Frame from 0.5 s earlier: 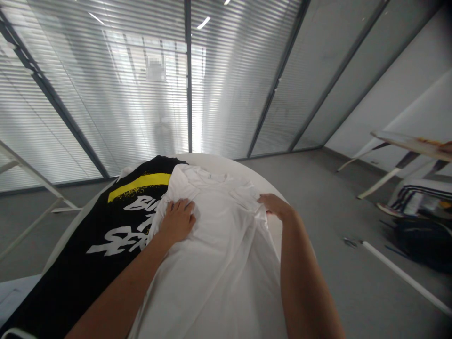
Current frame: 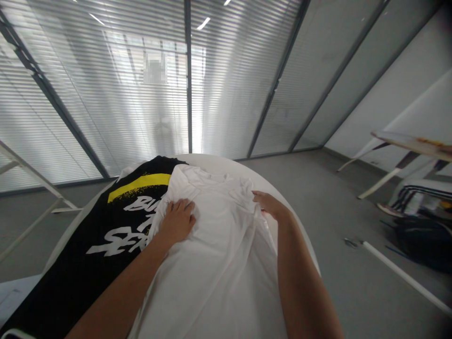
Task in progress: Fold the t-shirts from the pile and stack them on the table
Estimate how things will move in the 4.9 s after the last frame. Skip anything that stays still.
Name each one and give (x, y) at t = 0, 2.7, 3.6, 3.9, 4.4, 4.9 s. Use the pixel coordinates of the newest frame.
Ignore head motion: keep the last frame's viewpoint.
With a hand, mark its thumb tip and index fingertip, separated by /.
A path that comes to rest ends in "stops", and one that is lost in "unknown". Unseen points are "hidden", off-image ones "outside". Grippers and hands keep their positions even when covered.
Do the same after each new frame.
white t-shirt: (215, 252) (191, 259) (189, 257) (192, 256) (190, 256) (188, 260)
left hand: (192, 215)/(194, 204) (174, 200)/(175, 190) (170, 201)/(172, 191) stops

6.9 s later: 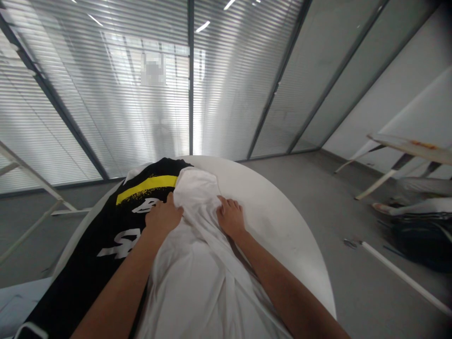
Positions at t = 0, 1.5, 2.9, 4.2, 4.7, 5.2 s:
white t-shirt: (198, 262) (217, 261) (220, 241) (221, 215) (225, 216) (229, 217)
left hand: (180, 207)/(170, 194) (207, 223)/(213, 213) (206, 226)/(209, 216) (205, 227)/(208, 213) (213, 245)/(208, 230) (195, 256)/(199, 235)
right hand: (220, 208)/(219, 198) (244, 200)/(239, 192) (236, 217)/(235, 206) (240, 206)/(241, 198) (250, 227)/(250, 208) (270, 227)/(257, 211)

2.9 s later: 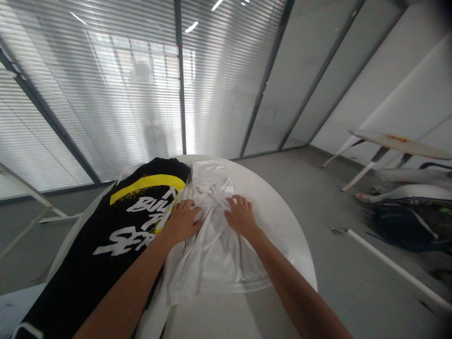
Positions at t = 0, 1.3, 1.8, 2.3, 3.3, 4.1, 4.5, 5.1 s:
white t-shirt: (213, 234) (213, 209) (218, 210) (221, 211) (223, 211) (215, 205) (211, 207) (210, 216)
left hand: (199, 221)/(202, 211) (198, 222)/(201, 208) (206, 238)/(201, 224) (190, 248)/(193, 229) (190, 234)/(188, 239) (208, 207)/(211, 208) (195, 210)/(199, 202) (191, 221)/(195, 207)
right hand: (227, 211)/(227, 200) (231, 201)/(232, 193) (241, 219)/(241, 202) (260, 218)/(248, 204) (264, 190)/(260, 189) (217, 225)/(206, 220) (217, 246)/(194, 219) (229, 233)/(234, 233)

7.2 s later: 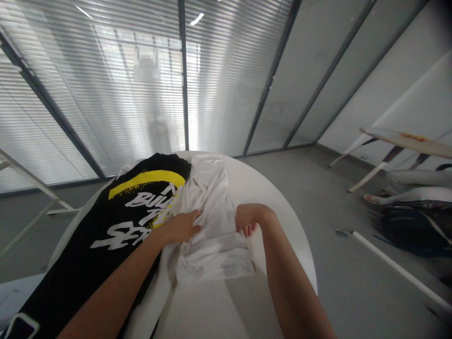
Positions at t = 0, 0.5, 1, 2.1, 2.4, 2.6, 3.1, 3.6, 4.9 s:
white t-shirt: (213, 224) (212, 227) (212, 234) (213, 242) (213, 243) (212, 242) (213, 251) (214, 255) (212, 255)
left hand: (200, 225)/(201, 215) (194, 213)/(199, 209) (196, 208)/(199, 202) (188, 188)/(190, 190) (199, 202)/(201, 188) (198, 203)/(201, 195) (199, 199)/(204, 195) (203, 205)/(205, 208) (193, 186)/(193, 182)
right hand: (238, 232)/(243, 235) (232, 228)/(235, 228) (223, 216)/(223, 205) (224, 223)/(233, 225) (226, 216)/(230, 217) (226, 205)/(225, 196) (226, 205)/(227, 208) (219, 216)/(224, 221) (222, 201)/(220, 199)

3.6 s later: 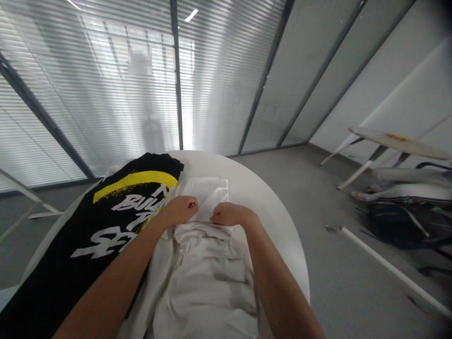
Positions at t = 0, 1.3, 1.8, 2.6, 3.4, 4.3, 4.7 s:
left hand: (195, 207)/(197, 210) (184, 188)/(185, 184) (187, 196)/(188, 185) (188, 187)/(188, 172) (185, 190)/(186, 172) (182, 187)/(181, 177) (180, 190)/(177, 187)
right hand: (211, 218)/(217, 223) (215, 203)/(213, 200) (214, 199)/(212, 189) (217, 189)/(212, 192) (211, 197)/(207, 188) (220, 182)/(220, 174) (224, 186)/(225, 187)

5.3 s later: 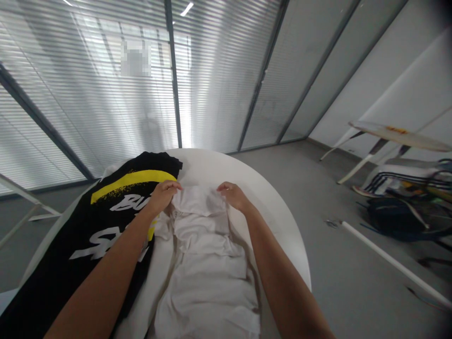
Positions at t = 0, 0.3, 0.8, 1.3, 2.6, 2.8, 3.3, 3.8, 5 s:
left hand: (175, 191)/(181, 190) (172, 194)/(181, 187) (179, 194)/(175, 185) (186, 185)/(184, 177) (189, 192)/(189, 181) (190, 195)/(192, 189) (188, 200)/(190, 189) (179, 182)/(177, 174) (183, 217)/(175, 213)
right hand: (222, 192)/(217, 192) (219, 200)/(214, 192) (212, 195)/(213, 184) (215, 193)/(222, 180) (227, 174)/(224, 168) (226, 176)/(222, 170) (220, 183)/(216, 182) (225, 177)/(221, 172) (224, 208)/(225, 206)

